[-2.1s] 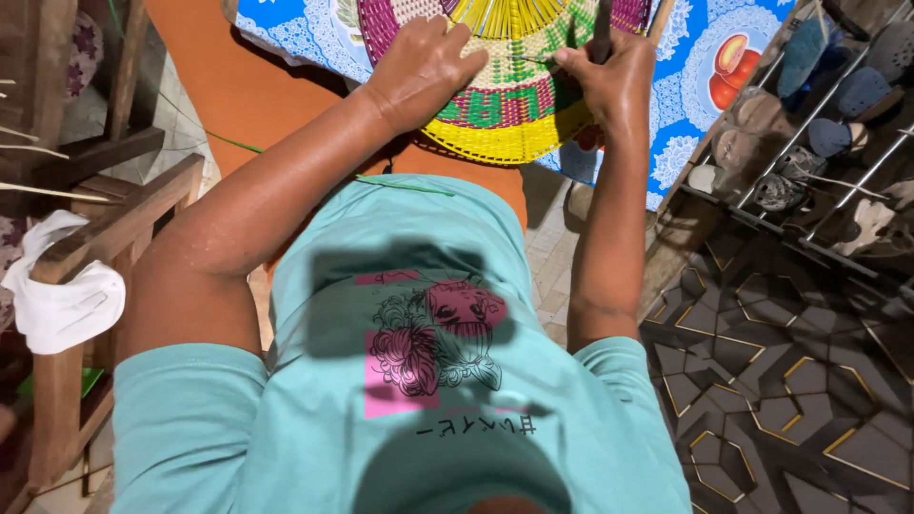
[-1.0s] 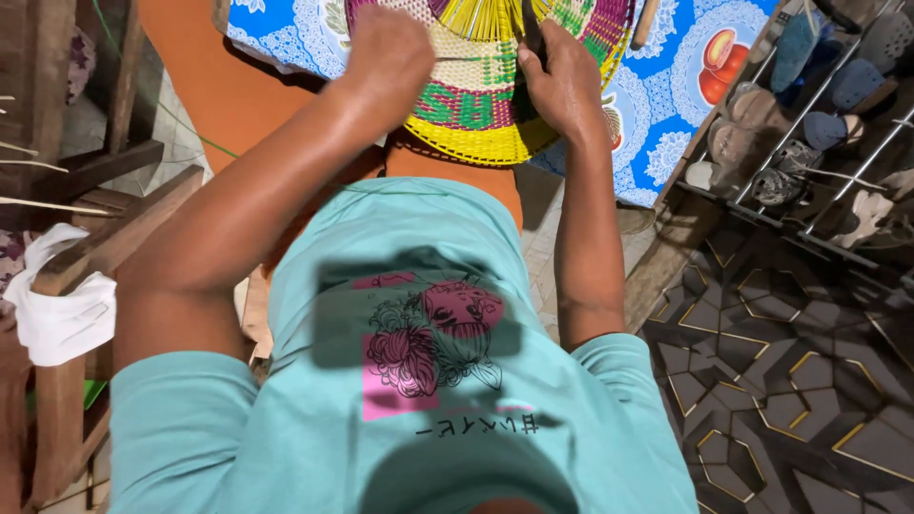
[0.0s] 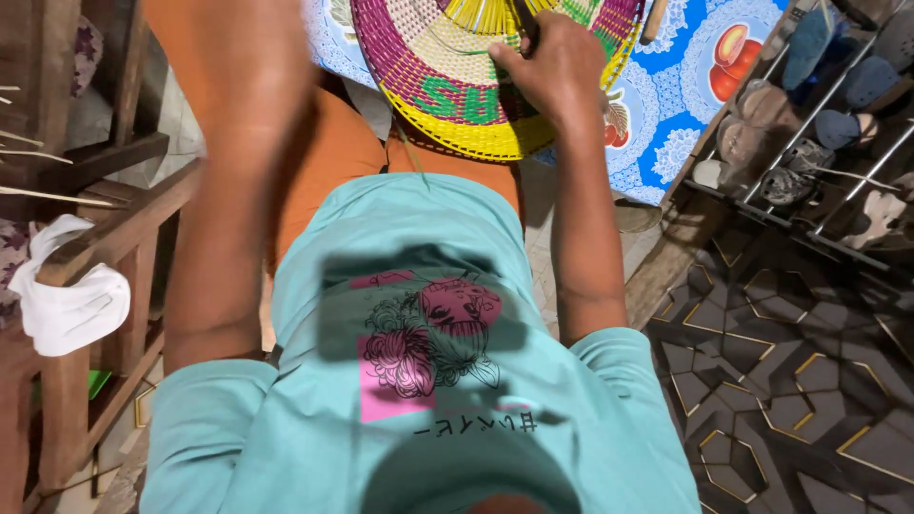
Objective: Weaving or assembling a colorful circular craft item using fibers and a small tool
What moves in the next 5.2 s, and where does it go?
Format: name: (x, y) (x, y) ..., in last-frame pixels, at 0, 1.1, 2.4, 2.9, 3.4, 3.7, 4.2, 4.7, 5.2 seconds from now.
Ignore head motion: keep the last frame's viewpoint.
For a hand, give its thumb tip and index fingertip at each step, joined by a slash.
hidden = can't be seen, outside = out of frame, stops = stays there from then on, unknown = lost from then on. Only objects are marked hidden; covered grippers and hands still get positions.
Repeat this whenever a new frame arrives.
long green fiber strand: (400, 131) (473, 50) (468, 52) (471, 48) (374, 52) (461, 51) (390, 50) (331, 65) (271, 91)
left hand: outside (446, 30)/(437, 43) (431, 50)/(434, 55) (455, 52)/(424, 42) (302, 50)/(291, 47) (441, 52)/(406, 53) (331, 41)/(319, 45) (474, 37)/(458, 30) (384, 36)/(382, 39)
right hand: (490, 46)/(532, 55) (522, 39)/(537, 48) (522, 42)/(539, 47) (513, 36)/(535, 43) (523, 40)/(532, 47) (502, 41)/(537, 49) (522, 38)/(543, 54) stops

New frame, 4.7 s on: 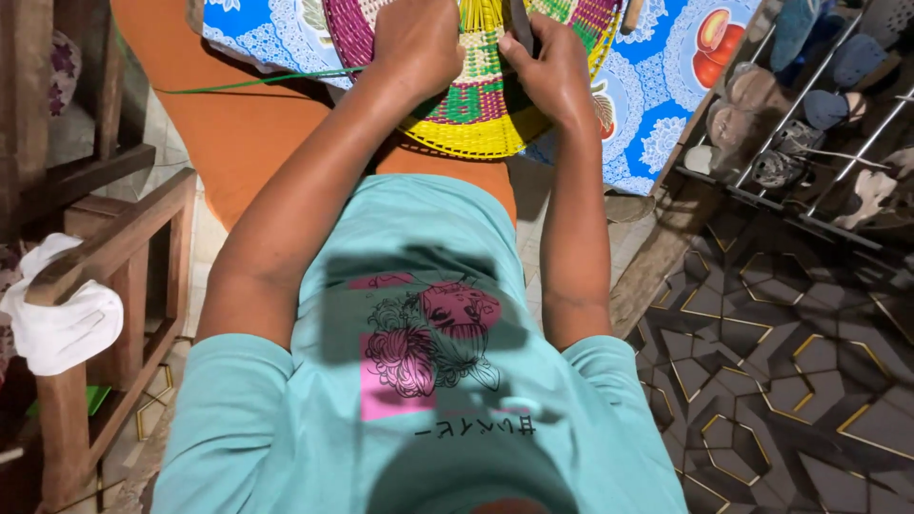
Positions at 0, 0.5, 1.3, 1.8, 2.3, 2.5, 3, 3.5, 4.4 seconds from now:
small dark-bladed knife: (521, 29) (524, 28) (559, 28) (539, 57) (518, 73) (501, 81) (482, 76) (482, 76) (505, 56)
long green fiber strand: (314, 76) (256, 103) (229, 93) (228, 92) (229, 89) (227, 88) (262, 97) (271, 105) (275, 125)
left hand: (457, 41)/(440, 35) (366, 43)/(364, 47) (353, 38)/(348, 25) (356, 37)/(353, 25) (355, 38)/(351, 26) (356, 43)/(353, 31) (411, 42)/(418, 31) (422, 45)/(426, 52) (488, 96)/(469, 135)
right hand: (503, 37)/(517, 52) (504, 41)/(515, 51) (551, 42)/(539, 58) (543, 75)/(537, 58) (534, 96)/(515, 58) (521, 94)/(501, 69) (507, 88)/(497, 97) (509, 94)/(497, 96) (481, 76)/(508, 100)

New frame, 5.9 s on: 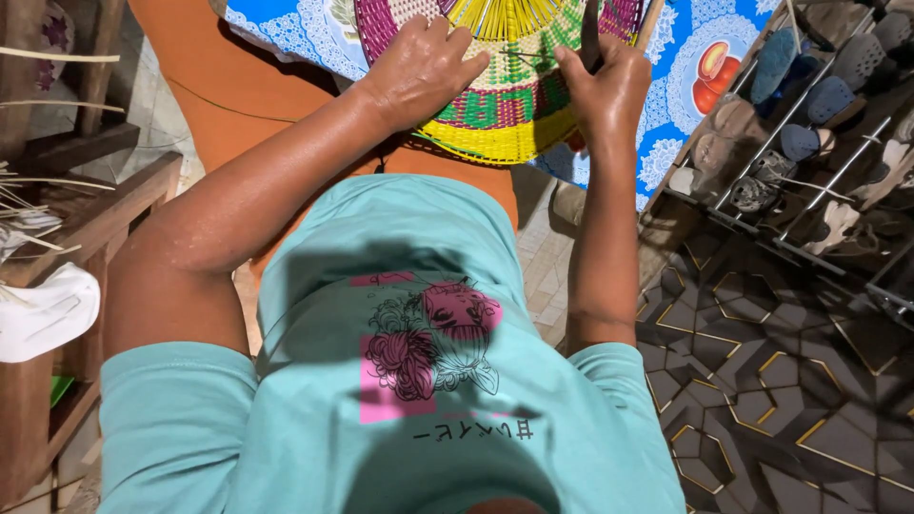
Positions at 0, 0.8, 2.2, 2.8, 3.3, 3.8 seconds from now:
colorful round woven fan: (497, 66) (500, 67) (504, 68) (509, 69) (507, 74) (518, 75)
small dark-bladed knife: (590, 46) (587, 39) (555, 36) (552, 40) (541, 42) (570, 58)
long green fiber strand: (278, 119) (274, 117) (292, 124) (299, 123) (447, 79) (505, 61)
left hand: (462, 63)/(472, 60) (460, 55)/(463, 63) (451, 35)/(459, 38) (435, 46)/(447, 62) (415, 74)/(405, 69) (481, 56)/(473, 54)
right hand: (561, 48)/(589, 79) (552, 43)/(576, 65) (534, 43)/(545, 50) (536, 47)/(547, 55) (478, 63)/(545, 43) (531, 59)/(547, 71)

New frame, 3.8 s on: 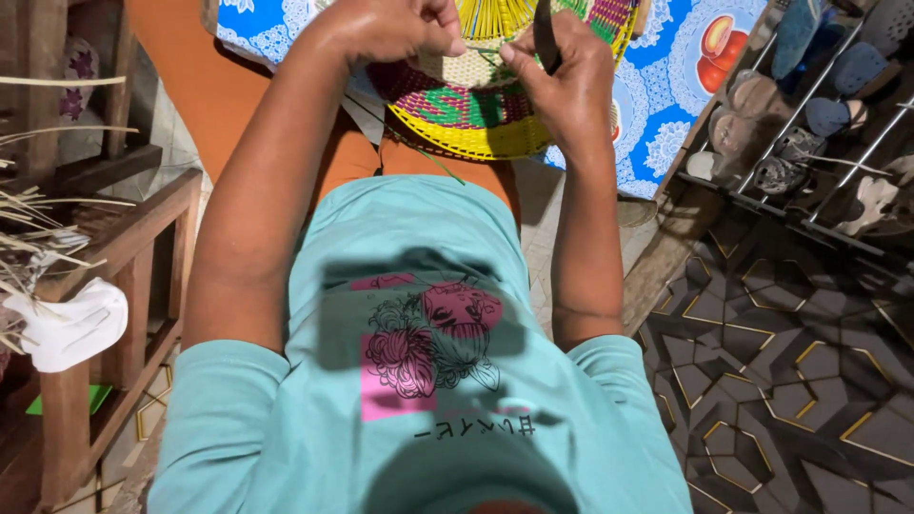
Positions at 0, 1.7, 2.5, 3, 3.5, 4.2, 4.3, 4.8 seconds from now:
small dark-bladed knife: (546, 40) (505, 32) (514, 30) (524, 27) (534, 29) (543, 32) stops
long green fiber strand: (483, 50) (430, 159) (437, 44) (382, 41) (379, 42) (374, 42) (371, 38) (477, 45)
left hand: (460, 48)/(453, 46) (400, 11)/(426, 24) (394, 26)/(387, 37) (273, 27)/(271, 34) (391, 19)/(386, 22) (282, 36)/(302, 29) (267, 25)/(282, 21) (414, 50)/(428, 59)
right hand: (506, 45)/(523, 56) (500, 51)/(510, 45) (477, 40)/(521, 30) (512, 47)/(532, 42) (521, 51)/(532, 41) (530, 61)/(529, 41) (531, 62)/(528, 43) (529, 53)/(529, 42)

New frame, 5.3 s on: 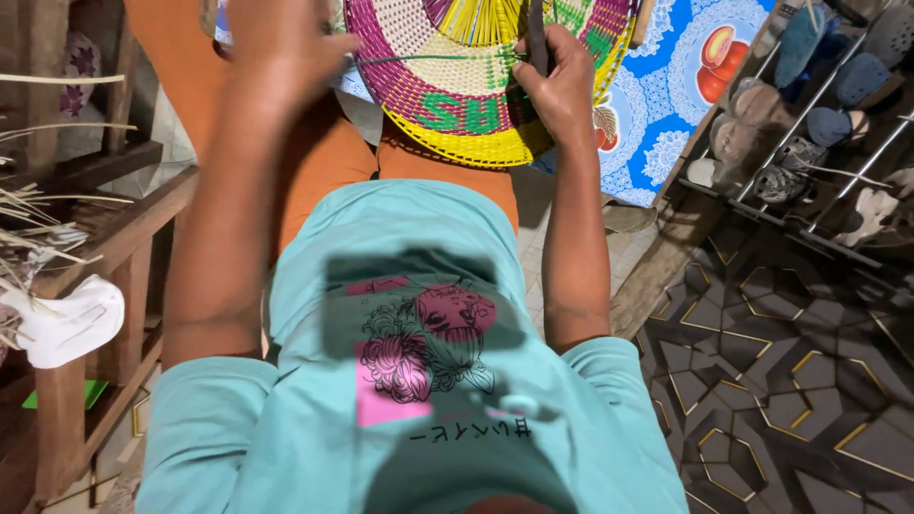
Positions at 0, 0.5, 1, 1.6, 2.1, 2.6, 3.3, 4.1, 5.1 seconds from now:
small dark-bladed knife: (537, 43) (538, 40) (532, 36) (537, 41) (536, 41) (535, 41) (540, 38) (573, 20) (487, 87)
long green fiber strand: (407, 57) (457, 56) (437, 58) (389, 56) (314, 99) (384, 55) (296, 59) (251, 50) (436, 55)
left hand: (336, 40)/(314, 28) (389, 48)/(393, 67) (406, 33)/(383, 42) (297, 50)/(282, 57) (445, 49)/(451, 46) (320, 44)/(302, 49) (394, 47)/(401, 57) (361, 39)/(366, 27) (399, 58)/(399, 32)
right hand: (519, 64)/(522, 54) (518, 50)/(524, 56) (498, 48)/(522, 51) (505, 47)/(523, 57) (508, 49)/(522, 54) (514, 51)/(523, 56) (514, 44)/(523, 53) (568, 32)/(556, 39) (509, 98)/(490, 73)

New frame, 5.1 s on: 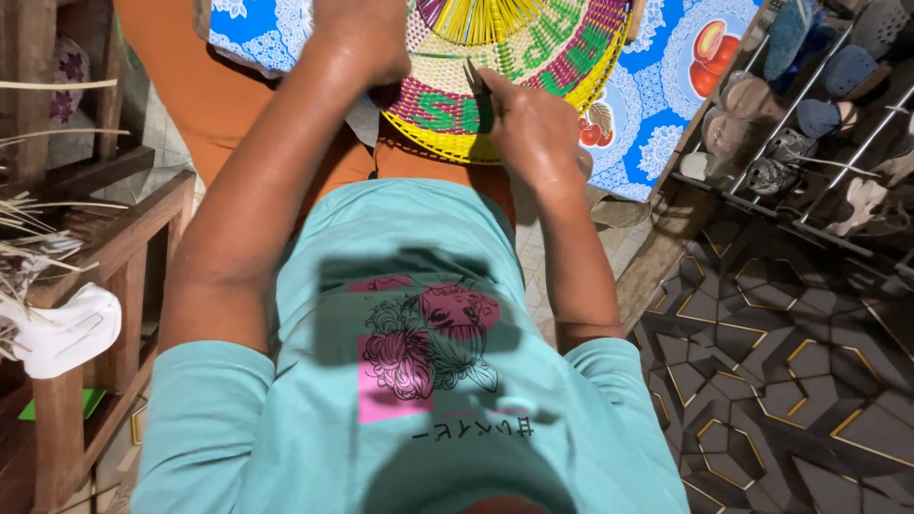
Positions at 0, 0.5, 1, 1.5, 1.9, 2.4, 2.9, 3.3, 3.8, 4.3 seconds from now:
small dark-bladed knife: (480, 86) (473, 86) (472, 82) (491, 70) (565, 33) (537, 28) (496, 36) (567, 21) (569, 24) (565, 29)
long green fiber strand: (428, 54) (257, 118) (262, 120) (266, 122) (269, 119) (259, 127) stops
left hand: (391, 58)/(390, 32) (443, 59)/(442, 56) (449, 70)/(448, 72) (474, 119)/(474, 146) (471, 72)/(433, 91) (443, 55)/(455, 59) (447, 63)/(462, 58) (441, 62)/(450, 65) (443, 62)/(454, 62) (436, 56)/(441, 67)
right hand: (503, 96)/(483, 71) (498, 97)/(486, 103) (484, 88)/(491, 99) (465, 90)/(491, 107) (534, 44)/(568, 70) (522, 37)/(545, 59) (515, 56)/(520, 60) (541, 43)/(557, 50) (533, 38)/(574, 52) (529, 43)/(566, 66)

